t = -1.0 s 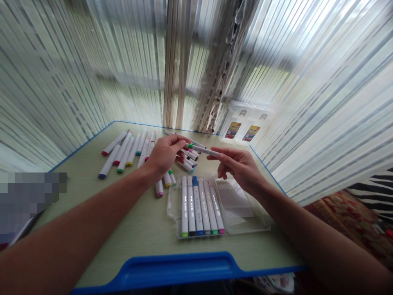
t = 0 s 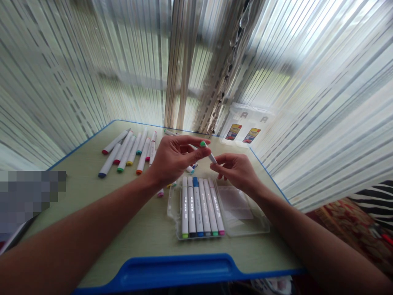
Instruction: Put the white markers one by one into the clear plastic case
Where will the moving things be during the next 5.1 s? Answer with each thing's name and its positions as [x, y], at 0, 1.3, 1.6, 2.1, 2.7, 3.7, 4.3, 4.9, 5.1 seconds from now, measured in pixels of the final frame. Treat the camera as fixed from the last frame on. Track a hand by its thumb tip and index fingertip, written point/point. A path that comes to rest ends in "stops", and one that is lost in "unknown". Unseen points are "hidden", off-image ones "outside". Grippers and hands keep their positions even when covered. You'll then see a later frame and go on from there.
white marker with green band: [210, 155] [205, 151] [207, 148] [213, 163] [211, 169] stops
left hand: [214, 153]/[211, 147] [206, 142]/[202, 141] [199, 144]/[196, 145] [206, 169]/[207, 168] [207, 170]/[208, 170] [207, 168]/[210, 168] [206, 171]/[208, 172] stops
right hand: [209, 168]/[210, 165] [208, 168]/[210, 166] [219, 152]/[219, 158] [217, 168]/[220, 162] [211, 178]/[211, 169] [210, 178]/[210, 171] stops

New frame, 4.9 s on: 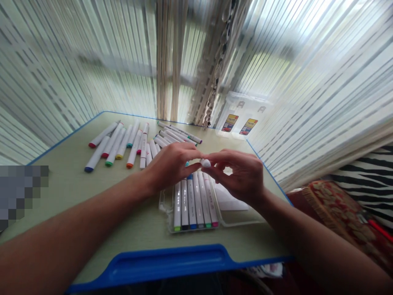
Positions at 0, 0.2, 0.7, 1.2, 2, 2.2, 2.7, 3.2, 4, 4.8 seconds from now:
white marker with green band: [204, 163] [204, 164] [205, 162] [207, 161] [202, 141] [197, 146] [213, 167] [219, 193] [216, 182] [218, 186]
left hand: [201, 164]/[203, 166] [201, 164]/[203, 166] [201, 163]/[203, 165] [202, 163]/[203, 164] [191, 133]/[193, 137] [191, 130]/[189, 131] [209, 149]/[209, 142] [224, 208]/[220, 200] [221, 230]/[215, 221] [219, 229]/[214, 220]
right hand: [204, 170]/[204, 164] [204, 171]/[203, 164] [205, 169]/[205, 163] [206, 169]/[207, 162] [216, 147]/[220, 150] [206, 157]/[210, 160] [207, 157]/[206, 143] [215, 165]/[213, 159] [214, 181]/[212, 174] [215, 182]/[216, 173]

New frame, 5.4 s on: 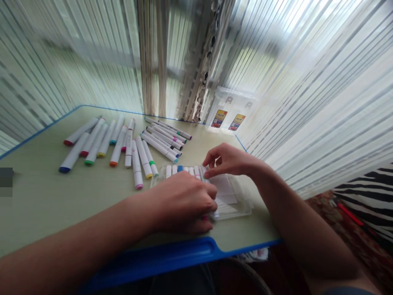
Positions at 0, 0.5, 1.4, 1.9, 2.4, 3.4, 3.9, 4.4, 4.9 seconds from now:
white marker with green band: [206, 180] [207, 182] [208, 195] stops
white marker with thin dark ring: [129, 143] [129, 143] [130, 158] [149, 151] [178, 141] [190, 144] [209, 136] [209, 138] [209, 139]
left hand: [209, 222]/[210, 215] [213, 230]/[203, 216] [138, 135]/[127, 128] [136, 121]/[133, 118] [179, 127]/[171, 125] [180, 127]/[184, 124] [200, 154]/[200, 151] [195, 149]/[204, 140] [195, 142]/[201, 140]
right hand: [204, 178]/[204, 169] [200, 166]/[206, 170] [198, 156]/[203, 164] [198, 156]/[203, 164] [191, 159]/[189, 156] [198, 151]/[199, 154] [205, 142]/[203, 140] [209, 139]/[206, 139] [209, 140]/[205, 140]

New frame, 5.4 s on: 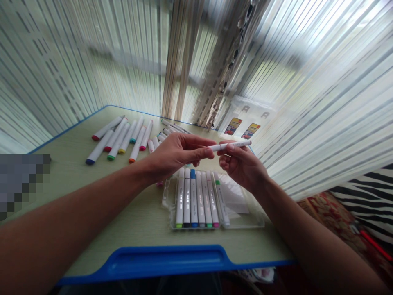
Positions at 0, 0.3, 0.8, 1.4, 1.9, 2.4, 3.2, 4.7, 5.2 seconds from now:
white marker with thin dark ring: [229, 146] [230, 146] [225, 144] [224, 146] [227, 145] [224, 149] [213, 155] [209, 147] [211, 142]
left hand: [216, 154]/[218, 145] [215, 154]/[216, 145] [210, 144]/[212, 142] [212, 143]/[213, 147] [212, 149]/[211, 144] [213, 151]/[209, 151] [211, 157]/[212, 156] [198, 139]/[200, 140] [191, 131]/[198, 135]
right hand: [228, 147]/[222, 145] [227, 147]/[221, 145] [233, 139]/[229, 143] [233, 140]/[231, 144] [232, 141]/[230, 145] [226, 146]/[223, 149] [210, 160]/[213, 157] [217, 153]/[211, 147] [230, 147]/[217, 141]

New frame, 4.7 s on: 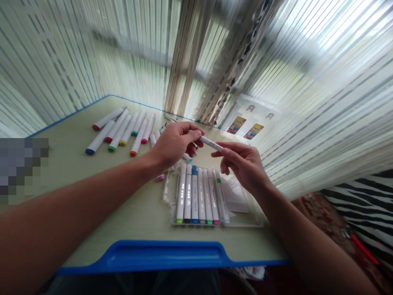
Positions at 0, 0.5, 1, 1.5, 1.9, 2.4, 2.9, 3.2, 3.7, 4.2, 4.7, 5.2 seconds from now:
white marker with thin dark ring: [213, 144] [215, 139] [224, 134] [225, 135] [223, 140] [221, 141] [216, 150] [216, 154] [217, 153] [214, 145] [216, 141] [217, 137]
left hand: [202, 135]/[204, 137] [196, 127]/[202, 131] [207, 125]/[218, 125] [208, 130]/[215, 131] [208, 134]/[211, 138] [209, 144]/[209, 142] [211, 153]/[209, 151] [217, 158]/[211, 157] [218, 157]/[218, 154] [209, 139]/[208, 145] [199, 131]/[203, 137] [201, 131]/[204, 134]
right hand: [221, 150]/[215, 144] [235, 145]/[222, 138] [241, 136]/[231, 134] [244, 136]/[235, 136] [241, 137]/[234, 139] [239, 138]/[232, 141] [215, 154]/[217, 151] [210, 158]/[215, 157] [212, 157]/[217, 157] [222, 147]/[218, 146] [235, 143]/[223, 139] [238, 139]/[230, 137]

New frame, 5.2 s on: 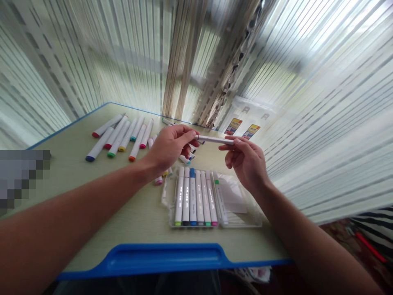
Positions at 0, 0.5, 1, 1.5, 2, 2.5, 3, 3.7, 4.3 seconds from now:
white marker with thin dark ring: [213, 140] [215, 140] [211, 146] [212, 155] [211, 148] [212, 142] [214, 144] [209, 151] [210, 150]
left hand: [197, 135]/[200, 137] [198, 138]/[203, 136] [205, 146]/[201, 144] [212, 158]/[206, 156] [203, 145]/[205, 145] [193, 137]/[201, 138] [199, 141]/[204, 141] [210, 153]/[205, 155] [210, 151]/[206, 155]
right hand: [234, 140]/[226, 139] [236, 139]/[229, 140] [223, 145]/[223, 147] [209, 158]/[215, 158] [217, 148]/[217, 150] [230, 141]/[221, 140] [232, 141]/[224, 142] [216, 151]/[217, 152] [218, 148]/[217, 149]

